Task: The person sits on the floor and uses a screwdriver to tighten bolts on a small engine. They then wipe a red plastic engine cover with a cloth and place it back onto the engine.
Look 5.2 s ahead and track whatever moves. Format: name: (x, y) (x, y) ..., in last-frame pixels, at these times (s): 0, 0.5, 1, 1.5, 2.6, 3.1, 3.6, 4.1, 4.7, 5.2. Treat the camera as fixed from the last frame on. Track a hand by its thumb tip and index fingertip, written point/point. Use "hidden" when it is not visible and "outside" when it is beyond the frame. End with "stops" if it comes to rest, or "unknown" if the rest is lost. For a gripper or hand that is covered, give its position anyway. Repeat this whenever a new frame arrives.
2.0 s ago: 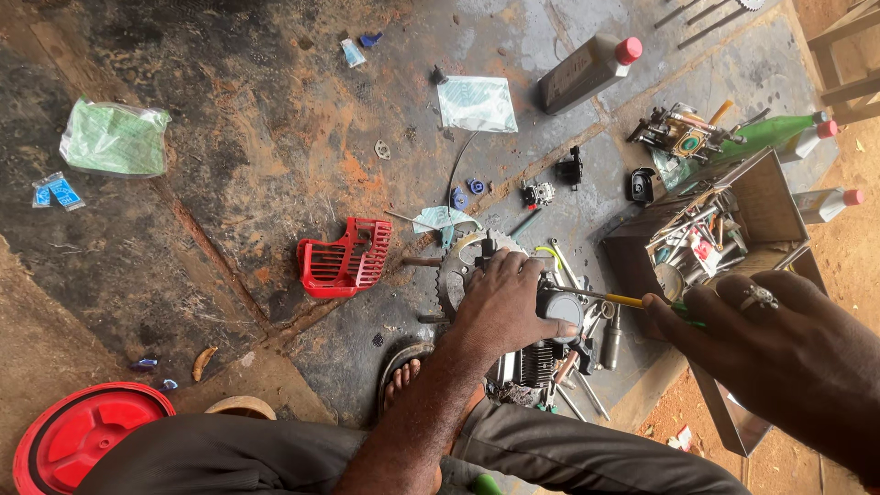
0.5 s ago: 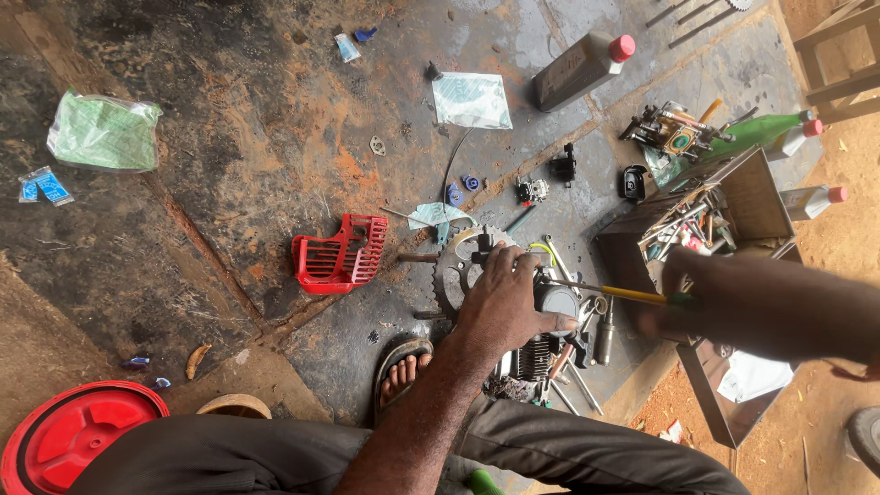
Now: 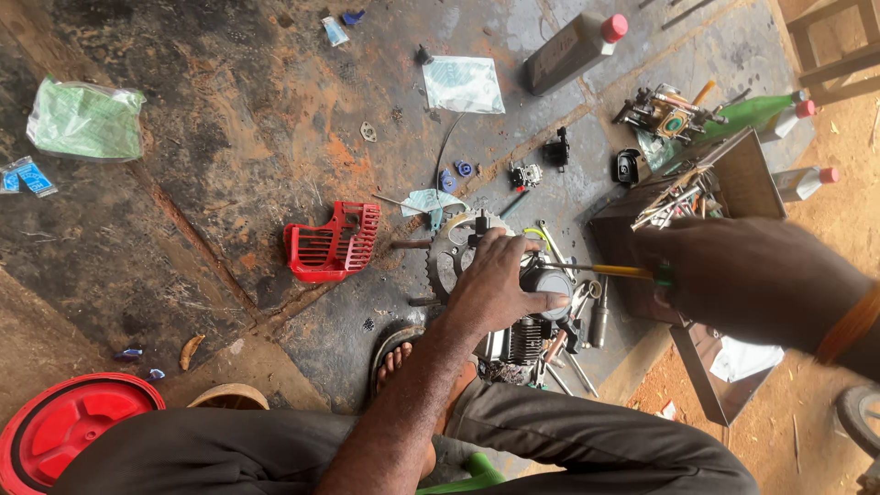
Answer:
small engine: (524, 308) (524, 308) (524, 303) (524, 302) (528, 299) (528, 302) (529, 294) (523, 298) (502, 275) (506, 243)
yellow and green screwdriver: (613, 271) (612, 267) (611, 264) (611, 268) (616, 268) (606, 270) (618, 266) (605, 312) (537, 365) (531, 369)
left hand: (565, 306)/(532, 243) (563, 302)/(526, 238) (511, 295)/(477, 274) (515, 301)/(494, 282) (521, 304)/(500, 283) (524, 303)/(502, 282) (498, 289)/(490, 265) (533, 265)/(508, 223) (521, 271)/(510, 209) (483, 216)/(467, 217)
right hand: (661, 303)/(664, 265) (668, 288)/(653, 265) (655, 279)/(640, 264) (668, 285)/(652, 267) (688, 298)/(650, 288) (692, 308)/(638, 253) (647, 287)/(620, 285) (590, 315)/(591, 316) (517, 334)/(520, 327) (517, 318)/(514, 308)

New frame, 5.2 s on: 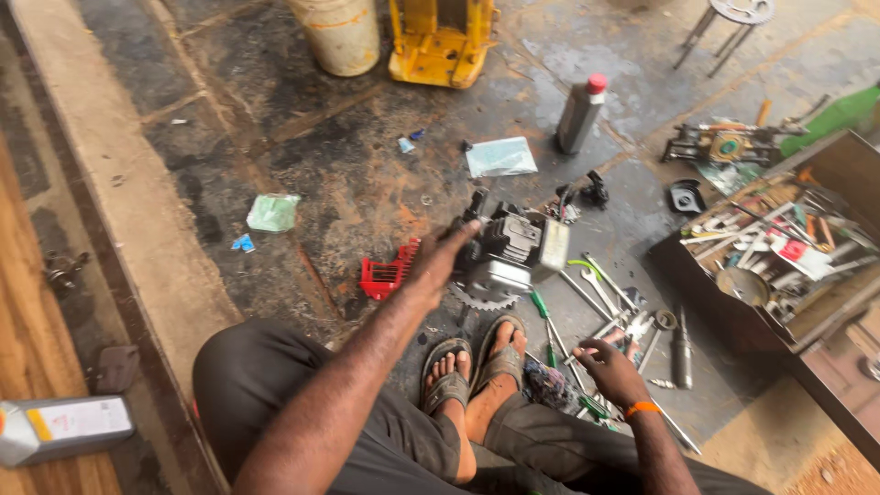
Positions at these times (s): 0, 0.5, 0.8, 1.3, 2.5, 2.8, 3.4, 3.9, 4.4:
small engine: (506, 250) (509, 254) (514, 260) (545, 292) (508, 267) (504, 262) (503, 257) stops
metal impact driver: (682, 356) (682, 356) (682, 356) (682, 356) (685, 349) (707, 326) (512, 261) (500, 257) (502, 254)
left hand: (473, 226)/(475, 236) (469, 252)/(472, 259) (467, 259)/(473, 262) (506, 293)/(487, 286) (486, 262)/(472, 260) (504, 268)/(500, 245) (521, 294)/(528, 275) (517, 287)/(524, 265) (515, 290)/(519, 270)
right hand: (574, 350)/(580, 347) (577, 359)/(582, 353) (564, 329)/(578, 293) (543, 339)/(587, 315) (665, 355)/(679, 375) (719, 330)/(736, 324) (528, 258)/(547, 242) (517, 257)/(533, 235) (516, 265)/(527, 242)

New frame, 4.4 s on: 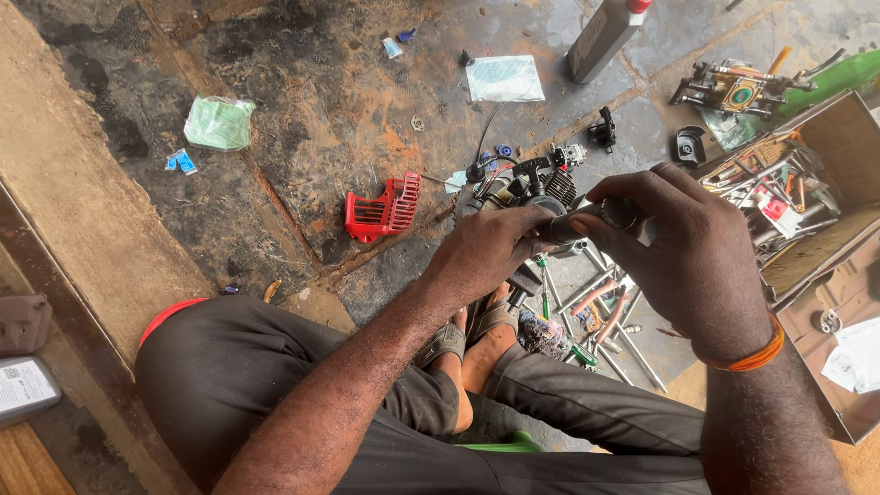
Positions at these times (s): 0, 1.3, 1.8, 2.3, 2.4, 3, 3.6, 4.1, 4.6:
metal impact driver: (588, 221) (612, 258) (600, 272) (600, 264) (611, 256) (603, 186) (595, 165) stops
left hand: (548, 247)/(552, 225) (543, 277)/(549, 203) (547, 283)/(551, 201) (549, 282)/(550, 203) (551, 281)/(548, 203) (549, 225)/(550, 188) (553, 197)/(558, 183) (552, 207)/(553, 186) (562, 259)/(520, 185)
right hand: (581, 228)/(598, 201) (638, 237)/(600, 240) (586, 306)/(594, 297) (564, 253)/(576, 265) (580, 234)/(579, 253) (655, 131)/(639, 173) (620, 112)/(614, 149) (661, 128)/(608, 138) (612, 148)/(614, 185)

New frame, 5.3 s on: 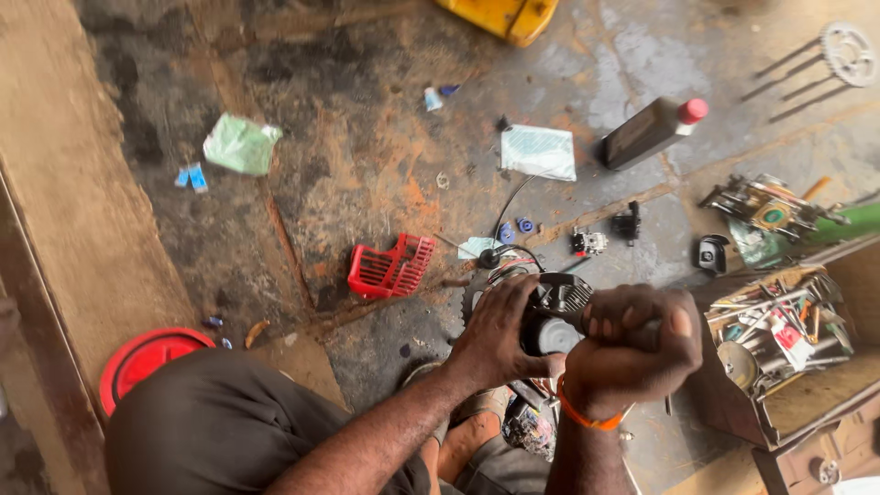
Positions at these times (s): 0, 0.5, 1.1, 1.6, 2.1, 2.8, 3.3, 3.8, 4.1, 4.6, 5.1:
small engine: (550, 319) (550, 326) (550, 326) (550, 326) (550, 326) (550, 326) (545, 322) (542, 313) (566, 340) (589, 379) (574, 374)
metal impact driver: (626, 319) (684, 417) (643, 432) (650, 434) stops
grey-blue cloth rag: (529, 428) (529, 428) (529, 428) (534, 413) (573, 412) (551, 427) stops
left hand: (564, 372)/(533, 274) (535, 274)/(497, 230) (270, 377)/(219, 311) (449, 415)/(417, 335) (241, 317)/(319, 302) (286, 276)/(360, 293) (552, 314)/(493, 276) (543, 304)/(501, 300) (537, 366)/(515, 329) (569, 451)/(544, 381) (555, 449)/(533, 380)
right hand: (686, 308)/(637, 317) (685, 346)/(675, 361) (582, 372)/(600, 362) (527, 394)/(535, 385) (495, 430)/(502, 412) (506, 397)/(509, 385) (535, 370)/(514, 369) (535, 371)/(526, 336) (551, 416)/(558, 351) (578, 443)/(572, 374) (572, 439)/(567, 374)

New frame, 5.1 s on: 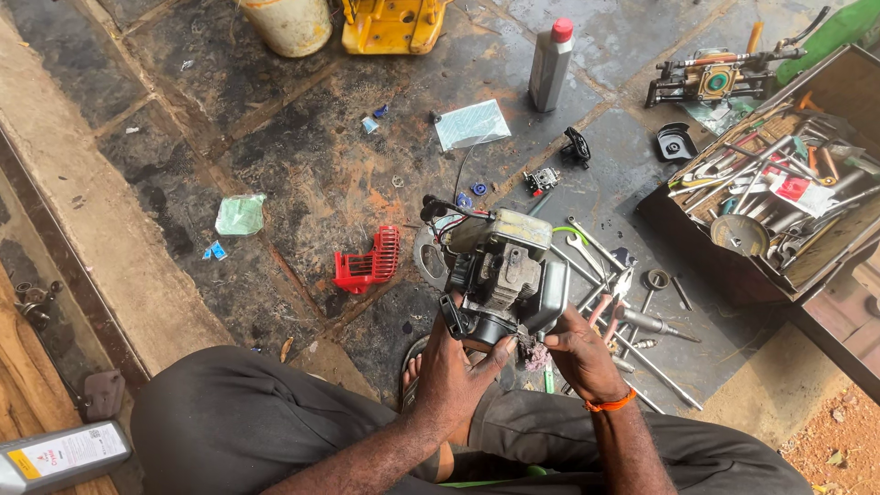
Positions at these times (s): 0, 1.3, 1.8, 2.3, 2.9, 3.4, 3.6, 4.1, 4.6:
small engine: (503, 275) (496, 264) (483, 233) (488, 245) (489, 243) (486, 224) (479, 239) (495, 227) (498, 241)
left hand: (512, 345)/(475, 294) (503, 323)/(467, 285) (522, 283)/(464, 261) (516, 299)/(470, 272) (511, 298)/(484, 274) (518, 283)/(480, 258) (522, 301)/(483, 277) (519, 289)/(484, 267) (516, 302)/(474, 271)
right hand: (547, 343)/(535, 292) (571, 307)/(525, 280) (531, 224)/(507, 228) (528, 234)/(506, 229) (531, 225)/(517, 219) (518, 184)/(492, 186) (501, 202)/(485, 197) (528, 189)/(502, 194) (535, 210)/(516, 211)

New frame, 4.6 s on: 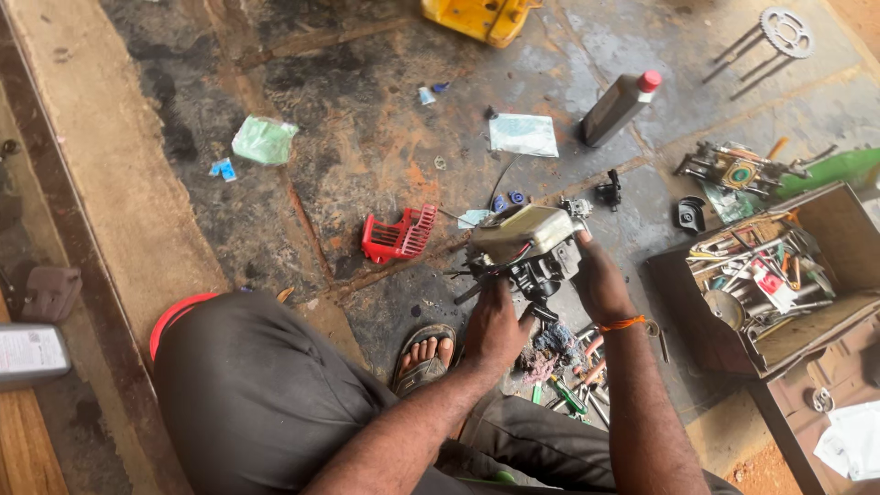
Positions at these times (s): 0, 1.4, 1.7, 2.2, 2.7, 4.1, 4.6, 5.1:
red plastic engine cover: (397, 235) (498, 280) (500, 307) (491, 315) (482, 308) (456, 275) (448, 282) (456, 299)
grey-blue cloth rag: (550, 352) (514, 307) (572, 413) (519, 401) (566, 385) (534, 324) (497, 366) (572, 326)
left hand: (533, 315)/(503, 275) (482, 267)/(481, 278) (444, 267)/(462, 269) (463, 280)/(453, 301) (452, 261)/(454, 278) (448, 298)/(434, 315) (404, 265)/(401, 285) (401, 257)/(413, 261)
right hand: (587, 238)/(560, 231) (531, 359)/(555, 314) (599, 426)/(586, 377) (534, 433)/(531, 368) (572, 406)/(566, 356) (524, 315)/(546, 308) (489, 386)/(497, 334) (564, 388)/(549, 331)

